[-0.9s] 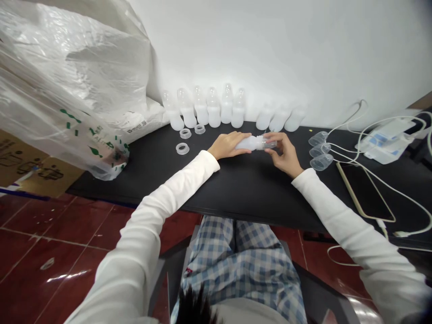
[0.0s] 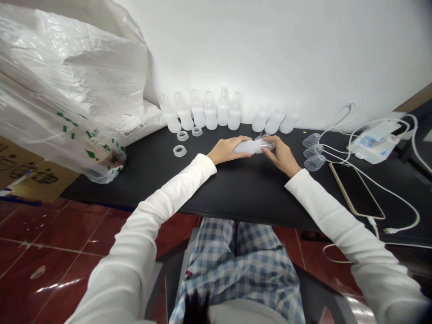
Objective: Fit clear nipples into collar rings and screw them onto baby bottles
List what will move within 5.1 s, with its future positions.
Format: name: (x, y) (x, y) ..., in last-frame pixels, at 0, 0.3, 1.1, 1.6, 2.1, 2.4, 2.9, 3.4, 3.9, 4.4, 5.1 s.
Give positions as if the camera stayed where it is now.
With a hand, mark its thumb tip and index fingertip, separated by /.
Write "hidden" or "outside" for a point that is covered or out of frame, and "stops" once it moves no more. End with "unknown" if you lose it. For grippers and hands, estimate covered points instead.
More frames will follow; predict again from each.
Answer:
frosted baby bottle with nipple: (246, 147) (250, 148) (250, 146) (242, 123) (248, 123) (252, 130) (255, 132) (250, 116) stops
clear dome bottle cap: (268, 146) (267, 147) (268, 145) (250, 108) (257, 127) (261, 138) (264, 136) (254, 103) (253, 97) stops
translucent collar ring: (180, 150) (180, 150) (180, 150) (180, 150) (180, 150) (180, 150) (180, 150) (180, 150) (180, 150) (180, 150) (245, 141)
left hand: (250, 153)/(250, 139) (251, 157)/(251, 139) (253, 155)/(251, 138) (243, 134)/(235, 129) (246, 131)/(241, 126) (245, 133)/(247, 122) (251, 138)/(257, 127) (255, 117)/(247, 108) (245, 128)/(247, 118) (208, 142)/(202, 132) (248, 140)/(246, 137)
right hand: (261, 148)/(262, 140) (266, 137)/(265, 143) (276, 135)/(268, 144) (261, 149)/(260, 143) (262, 149)/(259, 144) (262, 149)/(260, 145) (264, 148)/(263, 141) (265, 146)/(263, 141) (263, 146)/(260, 142) (262, 145)/(259, 142) (258, 145)/(255, 143)

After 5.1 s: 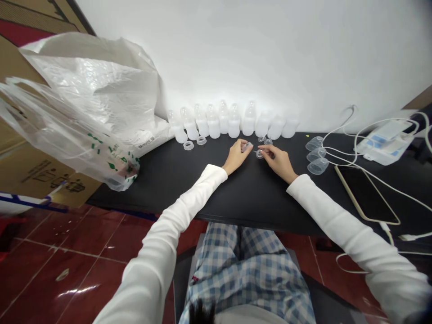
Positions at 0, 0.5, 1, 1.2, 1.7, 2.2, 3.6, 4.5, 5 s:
translucent collar ring: (246, 148) (256, 152) stops
left hand: (250, 146)/(248, 144) (259, 143)/(261, 144) (256, 145)/(252, 142) (254, 146)/(252, 145) (256, 150)/(254, 148) (255, 148)/(254, 145) (258, 148)/(253, 148) (256, 147)/(253, 148) (256, 150)/(252, 152)
right hand: (260, 151)/(258, 149) (260, 148)/(266, 151) (253, 144)/(253, 146) (252, 146)/(254, 148) (252, 149)/(259, 149) (253, 147)/(255, 149) (254, 147)/(255, 150) (253, 148)/(255, 152) (253, 150)/(257, 152)

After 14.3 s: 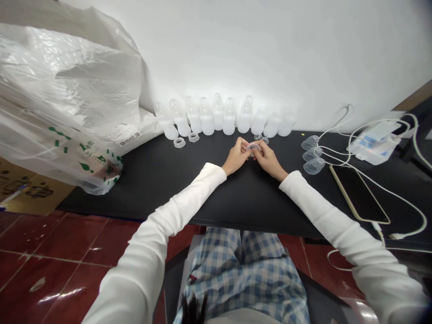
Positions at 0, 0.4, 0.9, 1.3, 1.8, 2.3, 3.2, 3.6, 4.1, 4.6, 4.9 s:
translucent collar ring: (253, 148) (253, 148) (251, 146) (253, 148) (265, 144) (266, 144) (263, 139) (258, 146) (251, 150) stops
clear silicone nipple: (254, 148) (253, 151) (251, 148) (255, 150) (270, 145) (270, 145) (269, 139) (263, 145) (257, 150) stops
frosted baby bottle body: (258, 123) (258, 123) (258, 123) (258, 123) (258, 123) (261, 122) (245, 144) (243, 147) (236, 149) stops
left hand: (253, 149)/(247, 147) (255, 148)/(247, 148) (253, 142)/(246, 143) (252, 147)/(250, 144) (257, 115)/(266, 102) (265, 115)/(268, 113) (250, 155)/(242, 136) (243, 155)/(246, 137) (232, 132)/(232, 143) stops
right hand: (250, 147)/(250, 148) (251, 146)/(250, 148) (255, 145)/(254, 138) (257, 142)/(255, 147) (274, 135)/(273, 147) (275, 135)/(274, 146) (271, 137)/(267, 138) (261, 147)/(259, 141) (255, 153)/(255, 152) (257, 153)/(252, 156) (258, 153)/(252, 157)

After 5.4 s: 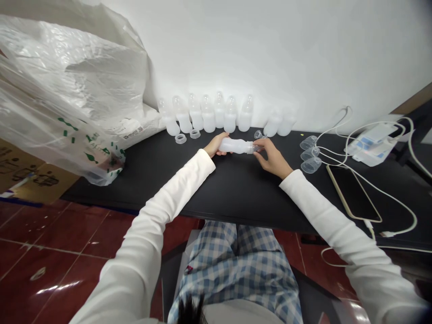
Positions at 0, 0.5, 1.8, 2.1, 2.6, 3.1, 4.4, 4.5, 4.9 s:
translucent collar ring: (250, 148) (251, 148) (251, 151) (251, 149) (251, 148) (255, 147) (260, 144) (260, 146) (251, 137)
clear silicone nipple: (257, 148) (257, 149) (256, 151) (257, 149) (257, 149) (260, 147) (265, 144) (265, 146) (258, 135)
frosted baby bottle body: (234, 146) (235, 146) (235, 148) (236, 147) (236, 146) (239, 146) (245, 144) (246, 146) (239, 140)
left hand: (231, 131)/(232, 139) (231, 133)/(232, 141) (234, 132)/(234, 144) (231, 134)/(234, 143) (233, 132)/(234, 143) (242, 139)/(238, 141) (248, 153)/(247, 137) (249, 153)/(246, 138) (243, 145)/(236, 134)
right hand: (254, 153)/(250, 145) (253, 154)/(249, 146) (251, 152)/(249, 150) (252, 150)/(250, 144) (248, 156)/(248, 143) (254, 147)/(253, 142) (259, 145)/(258, 143) (265, 141)/(263, 145) (294, 134)/(302, 138)

